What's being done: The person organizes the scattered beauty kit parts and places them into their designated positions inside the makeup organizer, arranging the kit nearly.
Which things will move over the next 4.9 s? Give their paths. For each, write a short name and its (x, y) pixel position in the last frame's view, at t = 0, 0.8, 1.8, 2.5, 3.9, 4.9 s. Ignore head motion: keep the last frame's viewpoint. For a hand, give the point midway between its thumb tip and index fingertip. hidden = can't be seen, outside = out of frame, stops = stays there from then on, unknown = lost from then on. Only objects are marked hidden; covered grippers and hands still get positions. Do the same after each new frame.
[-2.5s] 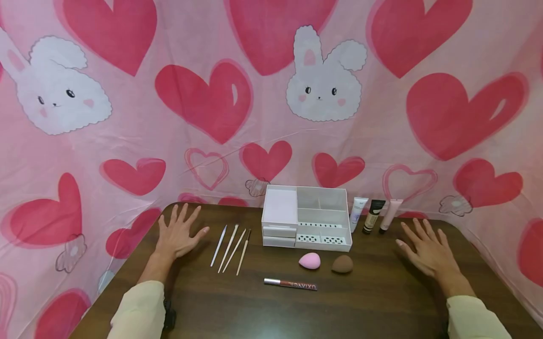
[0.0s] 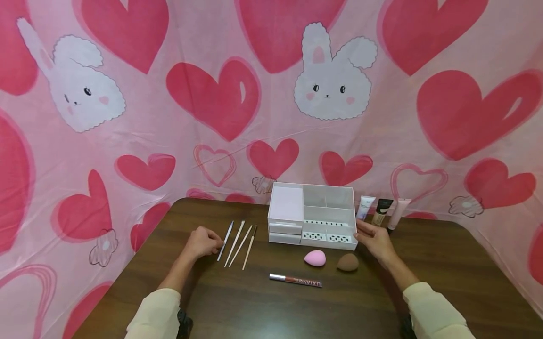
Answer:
lavender-white makeup pencil: (226, 241) (225, 241) (224, 240) (227, 237) (249, 218) (274, 201)
left hand: (220, 247) (221, 251) (221, 251) (223, 249) (247, 229) (273, 211)

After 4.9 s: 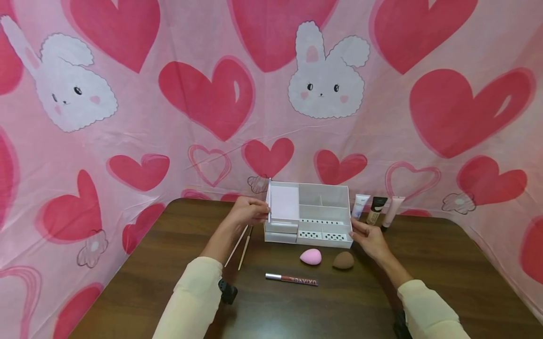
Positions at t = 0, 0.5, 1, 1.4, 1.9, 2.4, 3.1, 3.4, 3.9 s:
lavender-white makeup pencil: (270, 201) (275, 198) (289, 195) (292, 199) (295, 201) stops
left hand: (269, 210) (276, 206) (290, 202) (293, 208) (297, 213) (297, 213) (294, 209) (287, 204) (274, 206)

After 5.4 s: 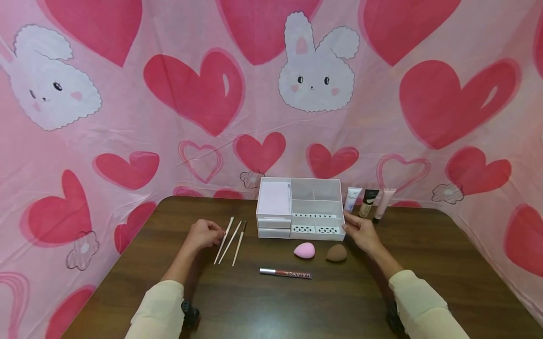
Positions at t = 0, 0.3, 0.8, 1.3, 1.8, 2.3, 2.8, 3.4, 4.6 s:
white flat-tipped makeup brush: (224, 240) (224, 240) (221, 241) (222, 241) (223, 241) (223, 235) (232, 223) (246, 209) (265, 191)
left hand: (222, 237) (222, 242) (220, 245) (221, 244) (223, 245) (223, 237) (231, 224) (244, 209) (264, 190)

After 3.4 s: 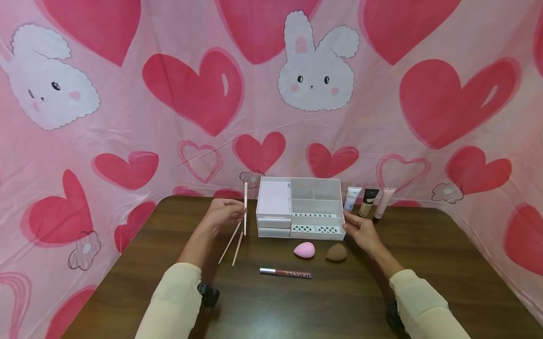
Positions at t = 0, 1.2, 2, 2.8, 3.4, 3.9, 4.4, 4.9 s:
white flat-tipped makeup brush: (245, 209) (265, 192) (273, 190) (283, 194) (286, 197) stops
left hand: (244, 209) (264, 190) (273, 192) (282, 204) (283, 204) (280, 198) (264, 200) (251, 212)

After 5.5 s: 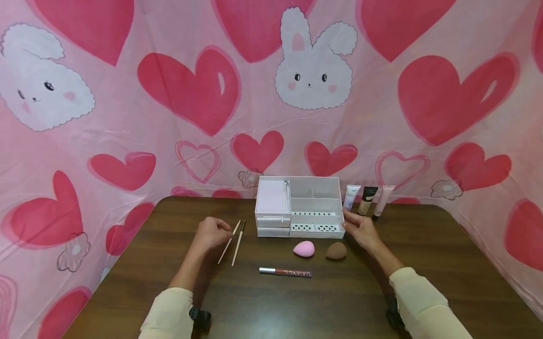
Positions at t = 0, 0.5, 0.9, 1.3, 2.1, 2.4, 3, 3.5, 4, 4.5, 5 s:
slim cream pointed makeup brush: (229, 242) (229, 242) (229, 242) (229, 242) (231, 232) (237, 224) (252, 206) (264, 198) (268, 196) (272, 193) (275, 191)
left hand: (229, 236) (227, 247) (227, 248) (228, 248) (230, 239) (235, 229) (252, 210) (264, 202) (268, 200) (273, 199) (276, 196)

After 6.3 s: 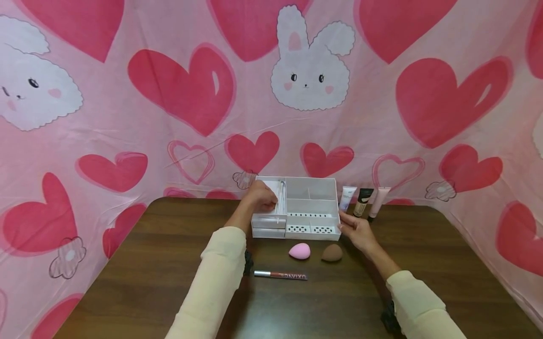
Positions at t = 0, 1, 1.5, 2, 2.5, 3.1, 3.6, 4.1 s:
left hand: (276, 202) (268, 199) (256, 202) (235, 223) (232, 244) (231, 257) stops

